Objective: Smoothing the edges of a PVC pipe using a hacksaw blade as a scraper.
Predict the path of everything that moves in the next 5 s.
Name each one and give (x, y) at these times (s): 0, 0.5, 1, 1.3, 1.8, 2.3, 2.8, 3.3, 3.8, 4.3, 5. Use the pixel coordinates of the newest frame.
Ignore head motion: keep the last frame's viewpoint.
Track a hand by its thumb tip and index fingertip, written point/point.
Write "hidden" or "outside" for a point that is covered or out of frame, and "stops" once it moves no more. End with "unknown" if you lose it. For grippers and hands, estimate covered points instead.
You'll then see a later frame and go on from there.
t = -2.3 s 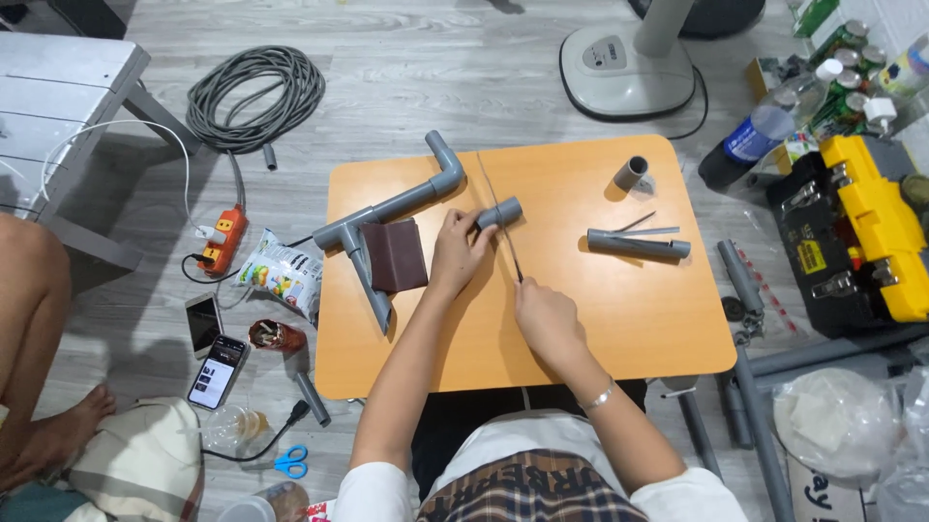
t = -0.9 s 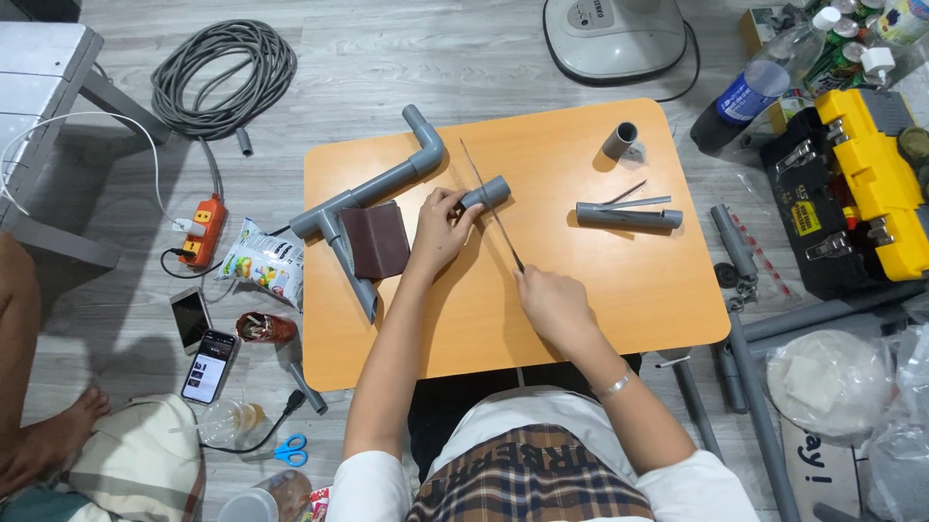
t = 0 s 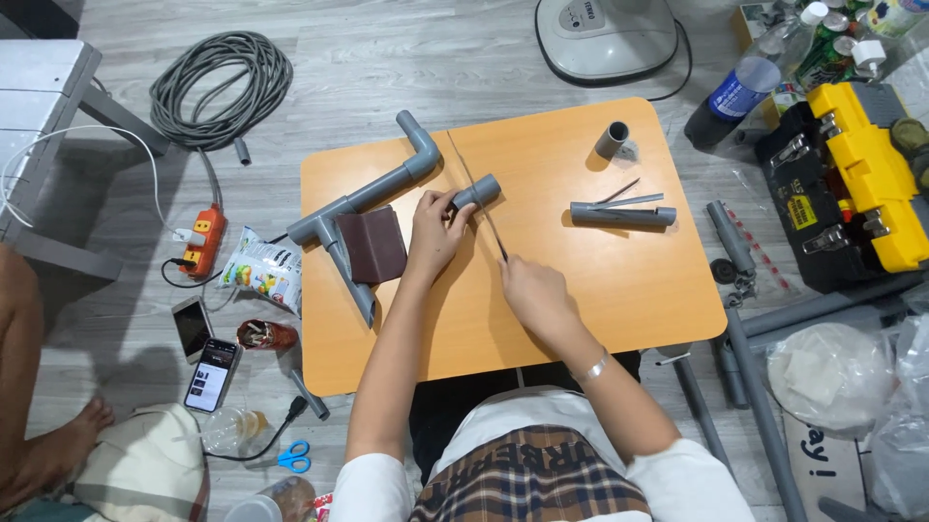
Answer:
hacksaw blade: (480, 203) (471, 184) (484, 198) (484, 209) (476, 190) (488, 207) (488, 202) (486, 218) (482, 201) (485, 207) (494, 228)
right hand: (502, 261)/(516, 282) (490, 238)/(506, 254) (503, 255)/(517, 272) (506, 268)/(519, 289) (496, 246)/(513, 263) (508, 266)/(523, 283) (501, 264)/(518, 283) (507, 277)/(521, 298) (499, 257)/(516, 277) (499, 264)/(516, 285) (514, 287)/(530, 306)

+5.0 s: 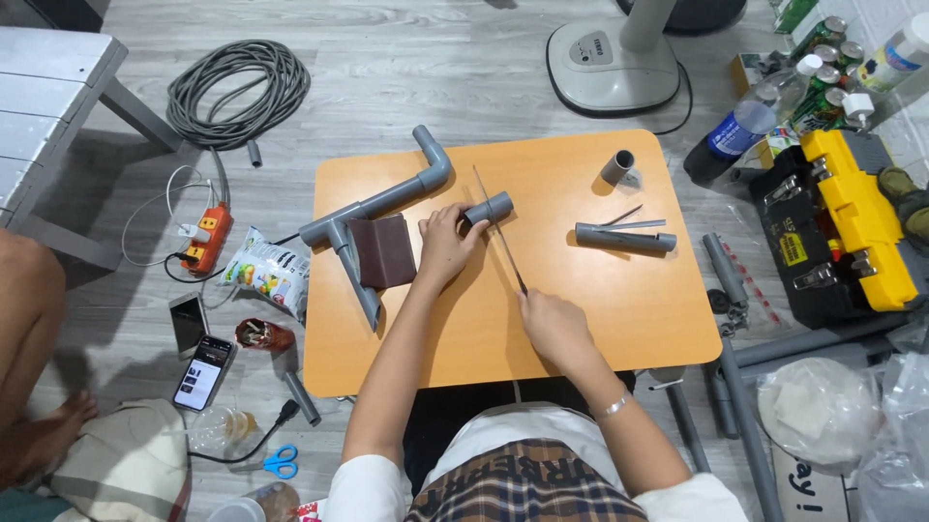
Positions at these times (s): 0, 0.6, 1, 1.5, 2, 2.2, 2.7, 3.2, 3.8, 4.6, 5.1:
hacksaw blade: (502, 238) (503, 240) (494, 221) (497, 243) (485, 214) (497, 236) (497, 235) (486, 209) (485, 198) (495, 223) (498, 227)
right hand: (520, 295)/(534, 315) (519, 300)/(534, 321) (508, 277)/(523, 300) (514, 305)/(529, 328) (504, 270)/(518, 292) (517, 295)/(533, 316) (516, 292)/(529, 315) (504, 259)/(516, 281) (500, 247)/(515, 268) (509, 271)/(526, 292) (517, 279)/(531, 293)

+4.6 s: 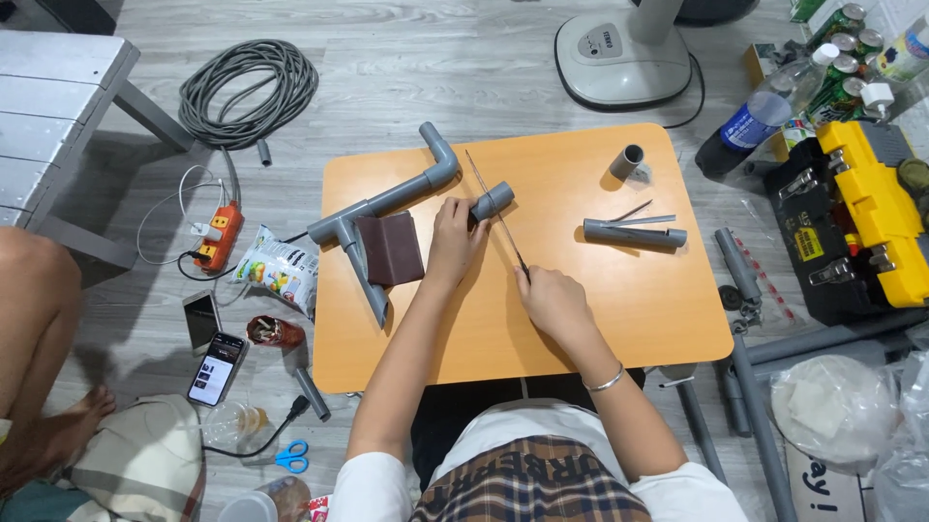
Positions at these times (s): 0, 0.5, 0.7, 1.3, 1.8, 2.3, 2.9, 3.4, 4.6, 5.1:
hacksaw blade: (501, 220) (503, 224) (499, 221) (498, 218) (495, 218) (504, 235) stops
right hand: (515, 269)/(532, 290) (523, 277)/(537, 291) (516, 275)/(528, 288) (512, 275)/(525, 288) (511, 274)/(525, 286) (522, 295)/(532, 308) (520, 300)/(531, 314) (518, 293)/(535, 310) stops

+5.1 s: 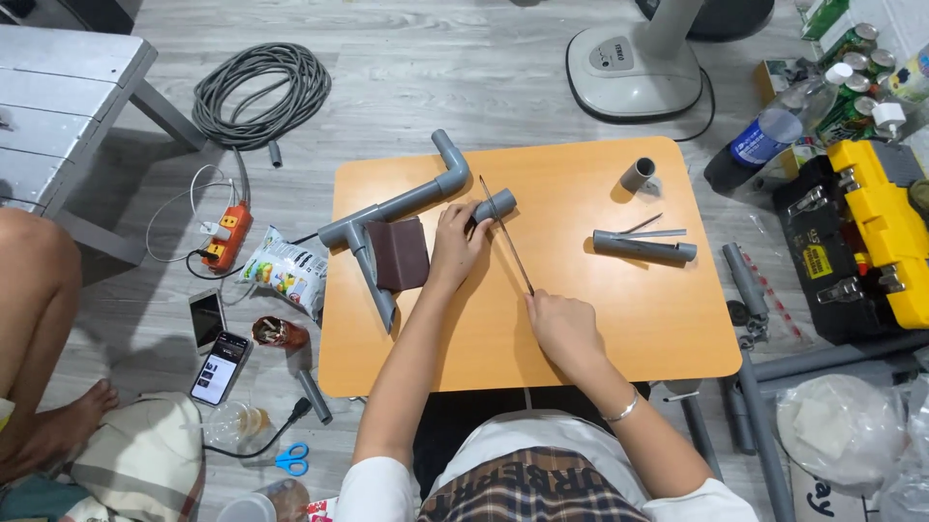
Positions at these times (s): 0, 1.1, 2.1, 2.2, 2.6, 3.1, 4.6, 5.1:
short gray PVC pipe piece: (493, 207) (495, 207) (498, 208) (496, 208) (518, 225) (503, 210) stops
hacksaw blade: (509, 244) (510, 237) (501, 220) (501, 221) (507, 196) (507, 231) (506, 207) (509, 217)
left hand: (491, 222)/(480, 204) (492, 225)/(483, 204) (496, 223)/(484, 207) (494, 223)/(483, 207) (515, 239)/(506, 219) (499, 225)/(488, 207) stops
right hand: (528, 295)/(543, 315) (527, 288)/(543, 307) (518, 273)/(534, 290) (520, 275)/(535, 290) (518, 251)/(534, 269) (519, 288)/(536, 306) (517, 253)/(533, 269) (521, 269)/(538, 283)

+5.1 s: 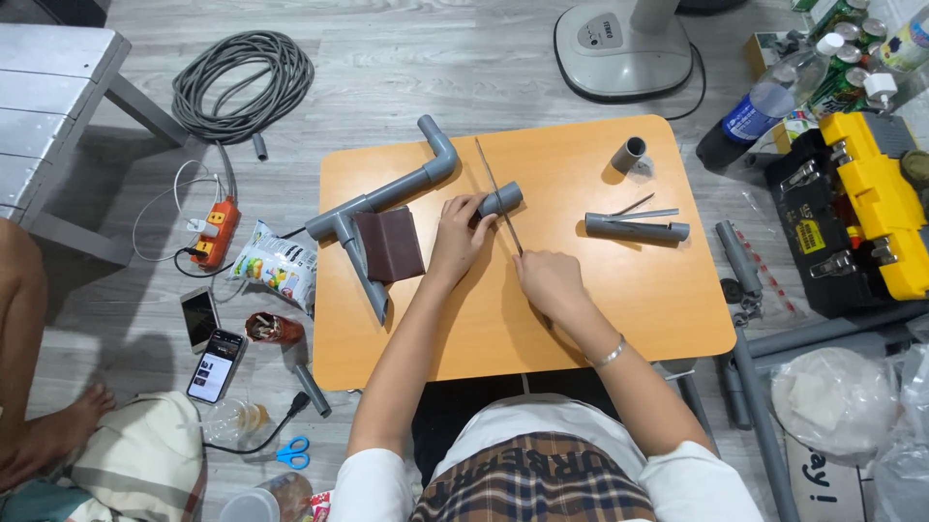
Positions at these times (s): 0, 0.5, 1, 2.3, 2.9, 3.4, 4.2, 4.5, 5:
hacksaw blade: (502, 204) (508, 220) (502, 208) (508, 219) (508, 223) (500, 202) stops
right hand: (516, 258)/(533, 270) (522, 275)/(540, 290) (515, 254)/(536, 266) (524, 271)/(540, 285) (517, 276)/(532, 297) (512, 255)/(530, 271) (513, 257)/(528, 273) (513, 255)/(529, 271) (515, 274)/(531, 287)

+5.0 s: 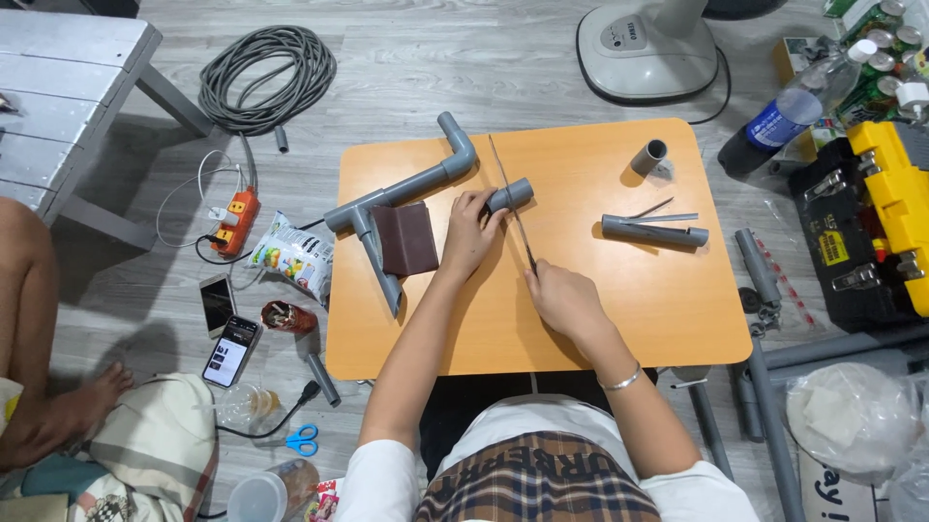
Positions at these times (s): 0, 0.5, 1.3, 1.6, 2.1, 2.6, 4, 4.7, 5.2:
hacksaw blade: (514, 206) (523, 224) (517, 217) (521, 220) (513, 217) (510, 191) (514, 202) (523, 217) (518, 200)
right hand: (528, 272)/(542, 286) (539, 292)/(555, 308) (530, 285)/(549, 301) (533, 285)/(555, 300) (529, 280)/(548, 295) (518, 248)/(537, 267) (522, 260)/(540, 278) (533, 278)/(548, 296) (533, 261)/(544, 276)

